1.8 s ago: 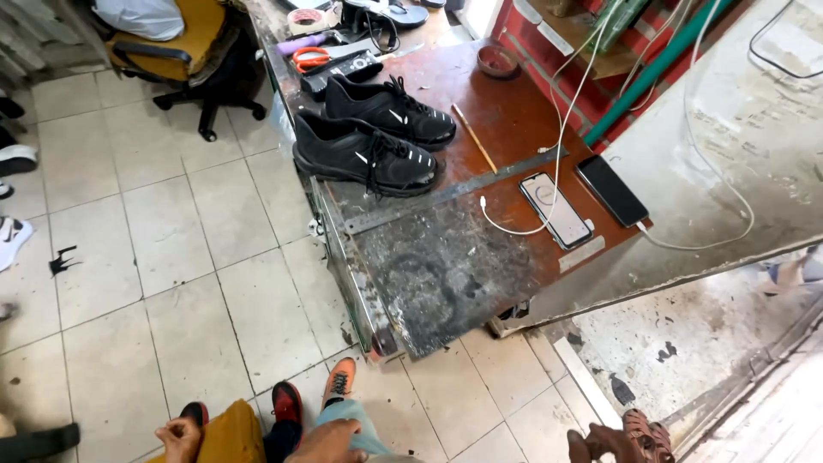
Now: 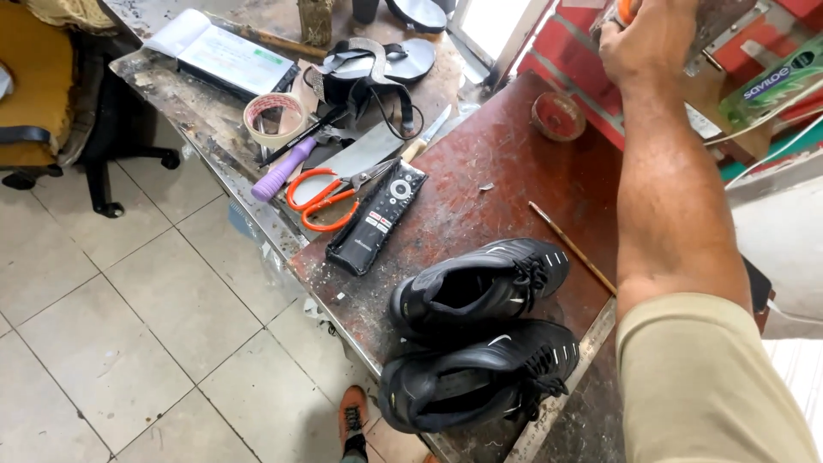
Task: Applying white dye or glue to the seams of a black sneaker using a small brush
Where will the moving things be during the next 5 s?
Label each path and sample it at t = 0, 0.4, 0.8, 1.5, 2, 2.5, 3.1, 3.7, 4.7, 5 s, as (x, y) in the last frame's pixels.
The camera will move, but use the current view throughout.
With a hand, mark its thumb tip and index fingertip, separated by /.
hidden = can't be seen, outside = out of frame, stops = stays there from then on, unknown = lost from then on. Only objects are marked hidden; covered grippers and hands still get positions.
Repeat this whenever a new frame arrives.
black sneaker: (476, 379) (476, 379) (476, 379) (476, 379) (476, 379) (445, 366) (502, 426) outside outside outside
small jar with white rim: hidden (618, 194) outside outside outside (672, 444) stops
orange jar lid: (625, 10) (643, 189) outside (736, 462) (711, 422) (700, 416) stops
thin wooden brush: (574, 248) (574, 248) (574, 248) (574, 248) (574, 248) (574, 248) (574, 248) (574, 248) outside outside
right hand: (605, 22)/(627, 37) (624, 202)/(677, 160) outside outside (727, 432)/(725, 408) (739, 440)/(734, 414) outside (707, 352)/(704, 336) outside outside

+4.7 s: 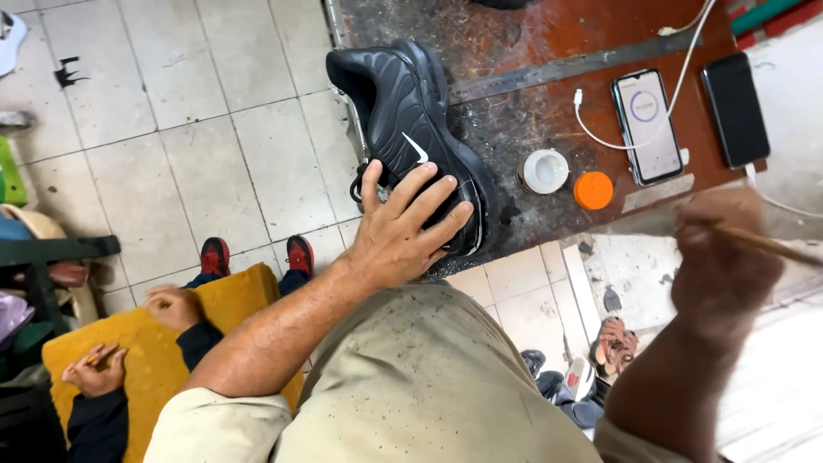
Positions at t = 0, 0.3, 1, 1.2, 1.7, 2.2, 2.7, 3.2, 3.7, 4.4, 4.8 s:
black sneaker: (409, 139) (411, 138) (404, 131) (411, 126) (422, 124) (447, 127) (441, 132) (441, 134) (446, 136) (455, 135) (457, 136)
thin wooden brush: (765, 243) (546, 214) (509, 212) (504, 207) (511, 201) (666, 240) (636, 177) (655, 171) (633, 200) (521, 236) (502, 255)
left hand: (441, 238)/(465, 208) (461, 249)/(464, 210) (395, 228)/(376, 188) (379, 204)/(376, 179) (435, 195)/(422, 136) (473, 180)/(462, 80) (457, 173)/(445, 81) (454, 172)/(441, 79) (456, 171)/(439, 80) (457, 173)/(442, 82) (457, 175)/(447, 83)
right hand: (674, 221)/(676, 208) (511, 236)/(520, 224) (484, 230)/(494, 204) (484, 234)/(494, 201) (486, 234)/(488, 199) (630, 229)/(601, 229) (581, 174)/(594, 169) (593, 171)/(603, 164) (604, 186)/(606, 192) (490, 195)/(489, 207) (494, 211)/(481, 221)

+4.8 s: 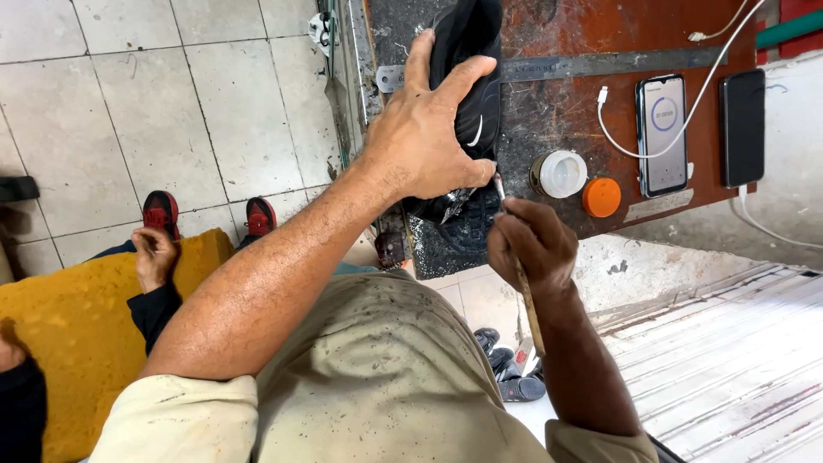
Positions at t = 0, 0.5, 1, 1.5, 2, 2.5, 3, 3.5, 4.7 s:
thin wooden brush: (519, 268) (506, 265) (499, 267) (502, 294) (708, 257) (675, 186) (652, 188) (614, 206) (529, 274)
right hand: (514, 218)/(501, 229) (497, 204)/(493, 217) (492, 215)/(495, 221) (497, 230)/(495, 239) (611, 216)/(619, 219) (602, 178)/(605, 178) (613, 191)/(619, 190) (525, 214)/(549, 205) (498, 214)/(498, 228)

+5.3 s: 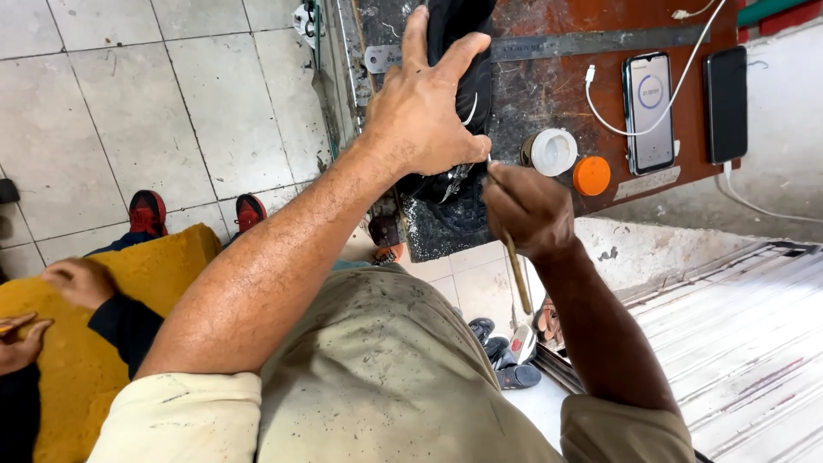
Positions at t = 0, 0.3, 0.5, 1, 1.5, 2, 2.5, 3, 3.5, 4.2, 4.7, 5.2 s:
thin wooden brush: (509, 242) (549, 221) (560, 211) (564, 185) (631, 152) (663, 159) (598, 192) (566, 182) (549, 169) (580, 161) (524, 237) (571, 208)
right hand: (493, 182)/(494, 207) (510, 188)/(510, 217) (499, 201)/(514, 224) (505, 203)/(523, 215) (583, 155)/(582, 156) (604, 155)/(618, 150) (521, 213)/(540, 205) (493, 216)/(514, 203) (487, 211)/(501, 204) (500, 176)/(521, 187) (496, 184)/(494, 195) (483, 218)/(499, 227)

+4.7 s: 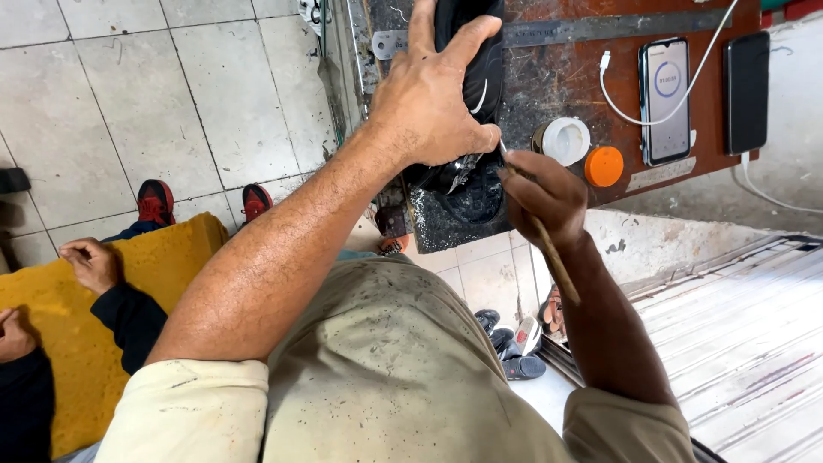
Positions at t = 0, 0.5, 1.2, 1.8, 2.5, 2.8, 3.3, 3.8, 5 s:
thin wooden brush: (538, 225) (587, 195) (554, 176) (609, 185) (672, 209) (644, 158) (683, 149) (585, 182) (580, 211)
right hand: (509, 170)/(507, 182) (495, 206)/(512, 215) (491, 206)/(504, 214) (518, 181)/(528, 197) (567, 180)/(570, 201) (601, 146)/(599, 150) (622, 144)/(636, 149) (529, 161)/(534, 169) (533, 186)/(527, 192)

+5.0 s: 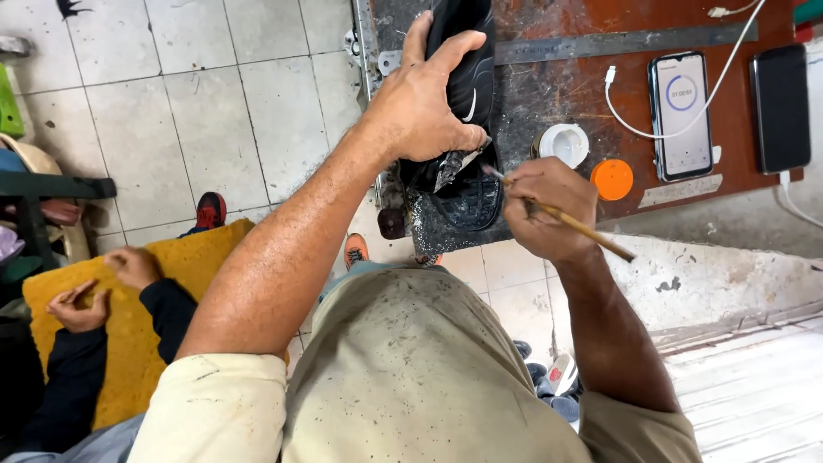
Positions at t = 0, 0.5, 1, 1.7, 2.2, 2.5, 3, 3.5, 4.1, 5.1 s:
black sneaker: (467, 100) (467, 103) (462, 101) (454, 100) (452, 101) (451, 102) (454, 101) (464, 118) (473, 100) (460, 107)
thin wooden brush: (559, 213) (563, 228) (541, 230) (501, 259) (517, 229) (516, 217) (545, 198) (675, 229) (684, 147) (526, 208)
left hand: (478, 142)/(478, 40) (477, 142)/(479, 42) (471, 141)/(475, 39) (476, 138)/(473, 34) (472, 141)/(468, 32) (468, 144)/(467, 37) (467, 141)/(470, 43) (485, 148)/(478, 77) (498, 189)/(474, 158) (441, 117)/(452, 106)
right hand: (514, 189)/(506, 194) (515, 197)/(506, 209) (512, 198)/(500, 210) (480, 211)/(490, 239) (496, 200)/(493, 215) (493, 195)/(483, 207) (484, 212)/(486, 224) (574, 189)/(573, 201) (601, 144)/(604, 143) (469, 191)/(476, 192)

